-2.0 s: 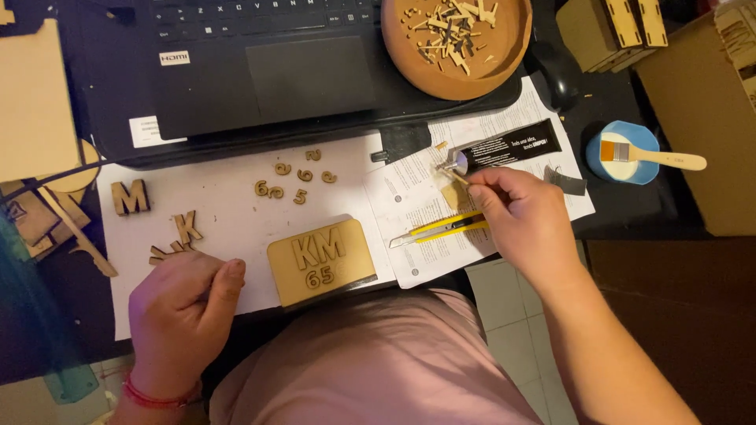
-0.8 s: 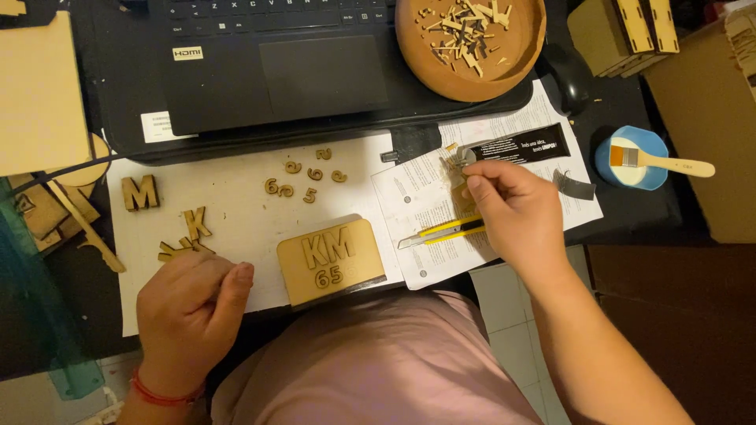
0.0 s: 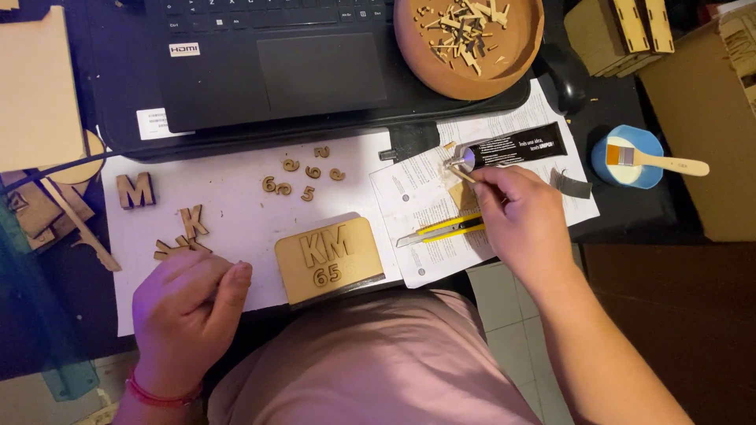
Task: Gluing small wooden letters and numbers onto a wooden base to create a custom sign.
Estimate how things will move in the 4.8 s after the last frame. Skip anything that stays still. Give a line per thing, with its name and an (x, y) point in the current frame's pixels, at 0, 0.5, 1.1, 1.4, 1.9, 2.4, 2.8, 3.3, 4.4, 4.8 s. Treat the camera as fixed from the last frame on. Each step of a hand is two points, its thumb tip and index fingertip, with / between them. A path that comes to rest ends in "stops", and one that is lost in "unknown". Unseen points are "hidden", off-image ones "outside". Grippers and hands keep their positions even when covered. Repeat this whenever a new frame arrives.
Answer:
thin wooden glue applicator stick: (463, 175) (457, 173) (470, 166) (481, 171) (461, 176) (456, 177) (458, 179) (460, 174) (462, 178) (468, 176)
right hand: (483, 188)/(474, 176) (473, 187)/(467, 175) (480, 181)/(477, 175) (498, 189)/(486, 180) (477, 188)/(472, 177) (476, 192)/(471, 181) (478, 189)/(470, 180) (476, 187)/(470, 181) (481, 190)/(475, 199) (479, 185)/(475, 185)

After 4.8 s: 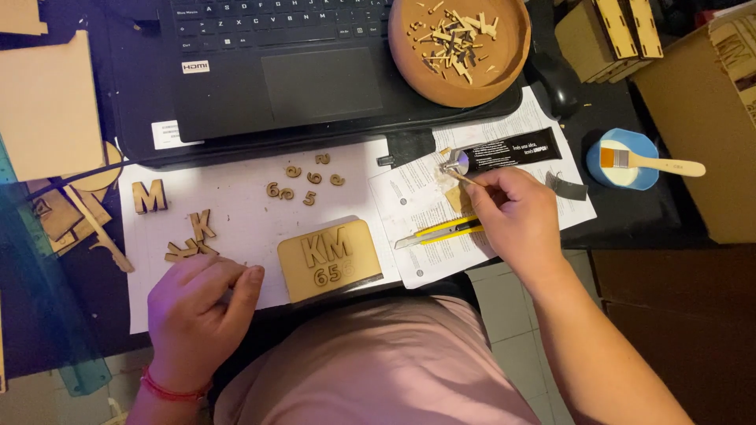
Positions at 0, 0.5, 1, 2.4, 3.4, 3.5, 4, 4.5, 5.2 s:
thin wooden glue applicator stick: (463, 178) (461, 179) (460, 178) (487, 221) (503, 264) (511, 277) (513, 331) (500, 329) (490, 336)
small wooden number 6: (337, 179) (337, 179) (337, 179) (337, 179) (445, 256) (449, 261) (465, 314) (459, 331) (455, 334)
left hand: (255, 266)/(247, 287) (255, 265)/(245, 290) (255, 265)/(246, 287) (299, 202)/(308, 188) (436, 271)/(456, 241) (440, 277)/(460, 252) (452, 330)/(485, 311) (458, 351)/(462, 323) (446, 347)/(462, 329)
right hand: (473, 188)/(470, 187) (476, 190)/(473, 191) (472, 188)/(473, 186) (488, 242)/(484, 232) (503, 274)/(498, 264) (510, 285)/(506, 276) (518, 338)/(520, 325) (517, 337)/(515, 327) (520, 342)/(508, 331)

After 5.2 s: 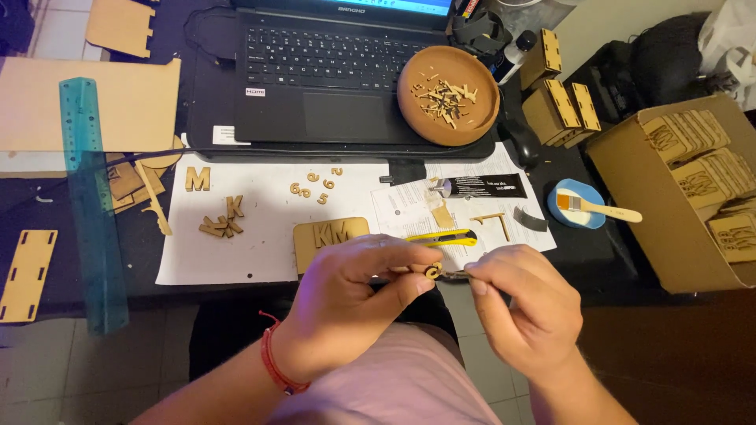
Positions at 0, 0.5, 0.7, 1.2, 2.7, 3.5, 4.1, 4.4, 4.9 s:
right hand: (478, 278)/(470, 272) (477, 278)/(470, 272) (475, 281)/(464, 279) (475, 284)/(464, 283) (484, 290)/(471, 291) (485, 281)/(474, 281) (485, 276)/(474, 274) (481, 276)/(471, 274) (472, 285)/(458, 280)

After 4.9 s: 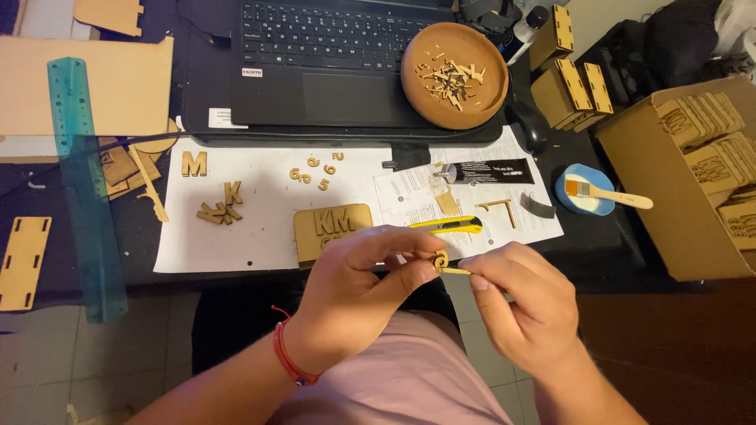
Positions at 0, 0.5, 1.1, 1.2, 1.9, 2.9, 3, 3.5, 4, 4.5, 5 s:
thin wooden glue applicator stick: (457, 272) (523, 242) (419, 275) (416, 276) (384, 261) (366, 262) (367, 261) (363, 265) (362, 263) (367, 269) (383, 269)
small wooden number 6: (439, 260) (376, 242) hidden hidden hidden hidden hidden hidden (347, 226) (346, 226) (341, 207)
left hand: (433, 266)/(439, 249) (376, 248)/(379, 233) (345, 239)/(336, 250) (342, 237)/(335, 248) (356, 242)/(343, 246) (348, 241)/(354, 230) (350, 241)/(354, 231) (346, 241)/(355, 227) (320, 230)/(348, 224) (321, 226)/(342, 223) (317, 218)/(336, 216)
right hand: (479, 274)/(463, 269) (540, 244)/(531, 243) (434, 269)/(424, 274) (430, 269)/(420, 275) (398, 252)/(389, 256) (383, 253)/(375, 256) (383, 250)/(377, 257) (381, 252)/(373, 262) (380, 247)/(374, 258) (383, 257)/(377, 264) (394, 251)/(391, 265)

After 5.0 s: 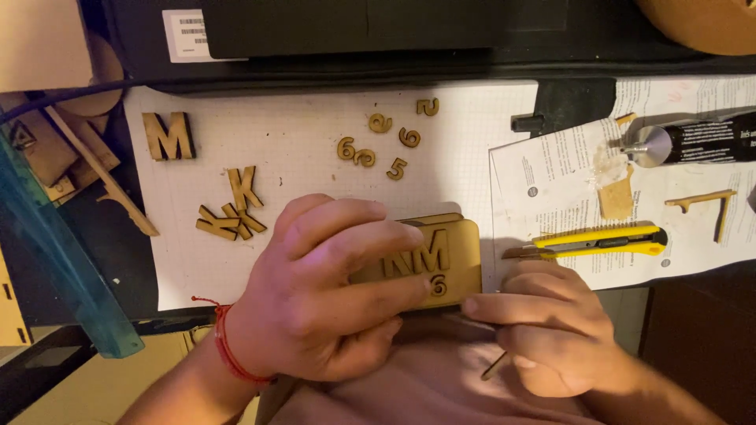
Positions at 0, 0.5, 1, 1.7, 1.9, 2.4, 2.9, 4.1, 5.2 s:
thin wooden glue applicator stick: (495, 366) (462, 357) (462, 359) (553, 333) (548, 335) (473, 378) (453, 364) (450, 351) (463, 353)
small wooden number 6: (438, 284) (439, 284) (438, 283) (456, 301) (464, 308) (472, 311) (450, 291) (439, 285) (437, 284)
left hand: (394, 316)/(426, 292) (405, 310)/(431, 291) (404, 304)/(429, 289) (448, 301)/(447, 290) (459, 313)/(456, 305) (416, 303)/(450, 304) (415, 313)/(440, 300) (399, 298)/(429, 289) (403, 310)/(432, 295)
right hand: (523, 359)/(504, 338) (487, 340)/(483, 338) (485, 324)/(478, 330) (569, 305)/(550, 313) (575, 309)/(544, 314) (501, 373)/(480, 349) (479, 342)/(479, 340) (477, 343)/(478, 338) (487, 336)/(491, 336)

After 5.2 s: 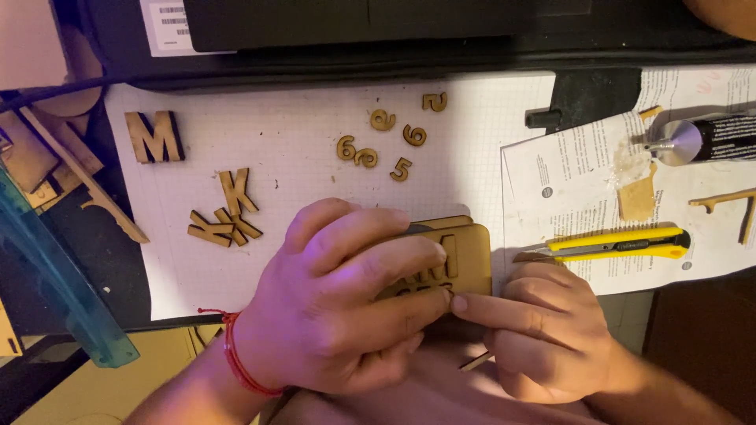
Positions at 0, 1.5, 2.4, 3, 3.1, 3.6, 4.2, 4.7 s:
thin wooden glue applicator stick: (476, 361) (467, 367) (478, 378) (471, 366) (473, 367) (550, 353) (548, 294) (507, 275)
left hand: (414, 321)/(444, 303) (412, 312)/(440, 297) (400, 321)/(440, 295) (410, 308)/(443, 296) (408, 308)/(445, 297) (311, 272)/(332, 279) (256, 346)/(271, 364) (311, 329)/(283, 359)
right hand: (503, 345)/(506, 343) (494, 352)/(494, 346) (489, 355)/(503, 357) (489, 351)/(497, 345) (490, 348)/(502, 346) (576, 356)/(547, 334) (558, 296)/(551, 290) (548, 288)/(541, 285)

